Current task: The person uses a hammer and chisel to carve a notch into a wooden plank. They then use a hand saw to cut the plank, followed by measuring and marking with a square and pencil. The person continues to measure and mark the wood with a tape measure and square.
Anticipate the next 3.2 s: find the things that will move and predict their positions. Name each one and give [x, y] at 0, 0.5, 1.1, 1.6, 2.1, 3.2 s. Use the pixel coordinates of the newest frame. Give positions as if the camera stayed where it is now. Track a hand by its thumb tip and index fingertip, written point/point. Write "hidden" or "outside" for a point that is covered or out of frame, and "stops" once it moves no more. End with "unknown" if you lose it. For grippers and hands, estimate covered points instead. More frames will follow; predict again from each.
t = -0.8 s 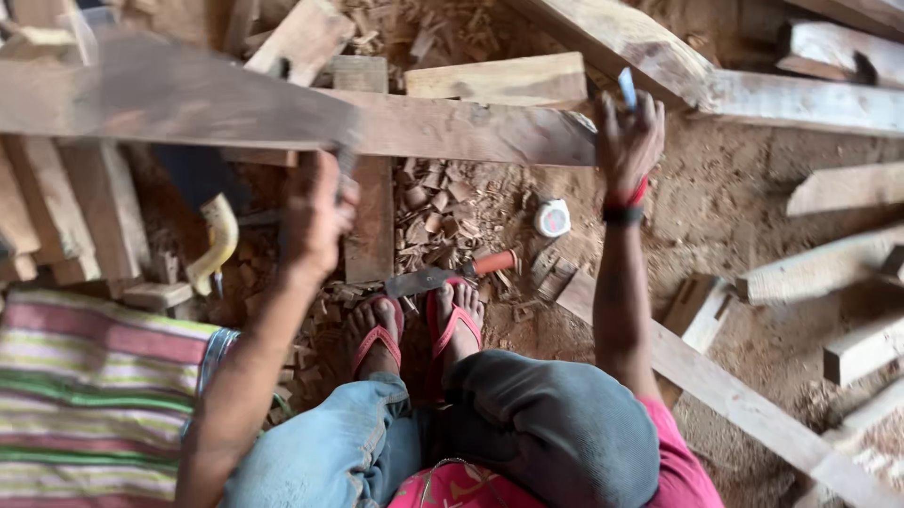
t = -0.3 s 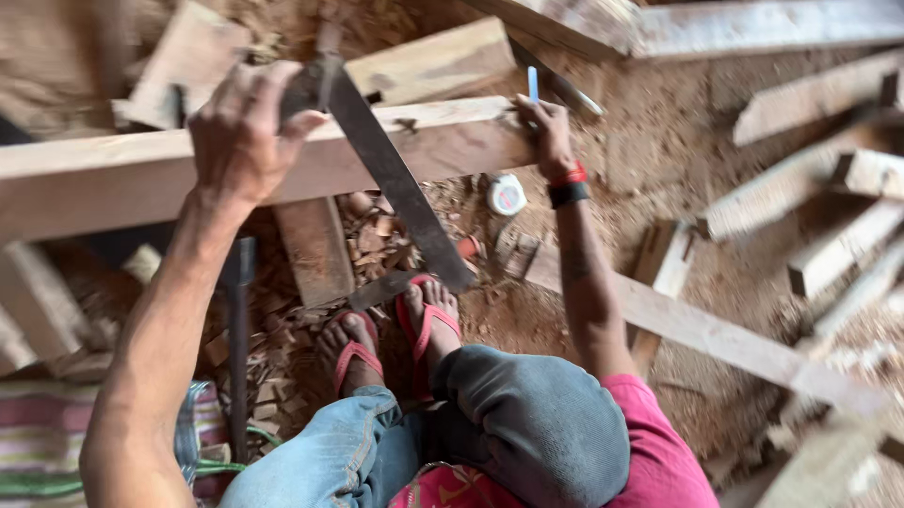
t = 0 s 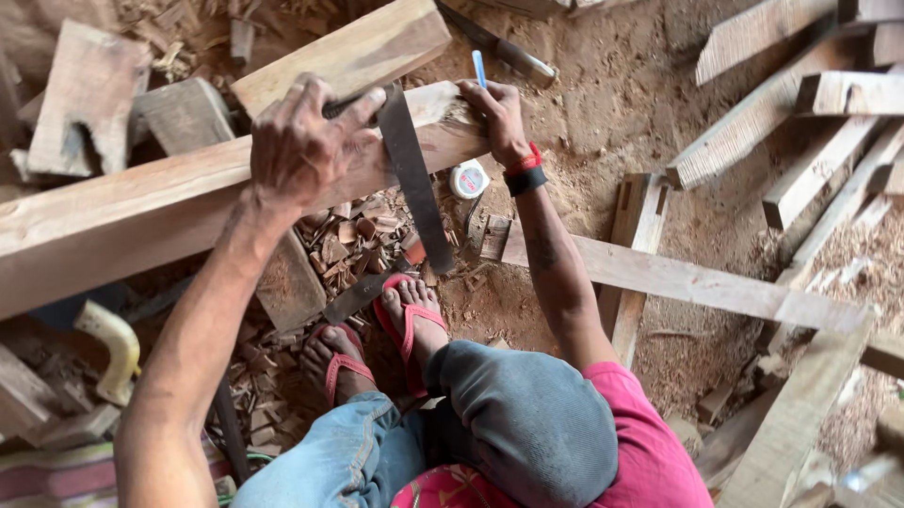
metal try square: [401, 148] [413, 135] [417, 136] [416, 131] [411, 121] [327, 159]
blue pen: [479, 71] [472, 67] [476, 70] [467, 59] [495, 75] [498, 65]
long wooden plank: [233, 195] [244, 176] [252, 170] [248, 172] [241, 163] [252, 155]
left hand: [378, 136]/[372, 87] [387, 126]/[395, 86] [357, 124]/[397, 98] [384, 181]/[394, 78] [388, 170]/[387, 56] [267, 151]/[234, 112]
right hand: [470, 82]/[457, 87] [469, 76]/[452, 79] [470, 77]/[452, 79] [472, 69]/[454, 84] [472, 55]/[464, 48] [483, 48]/[468, 50]

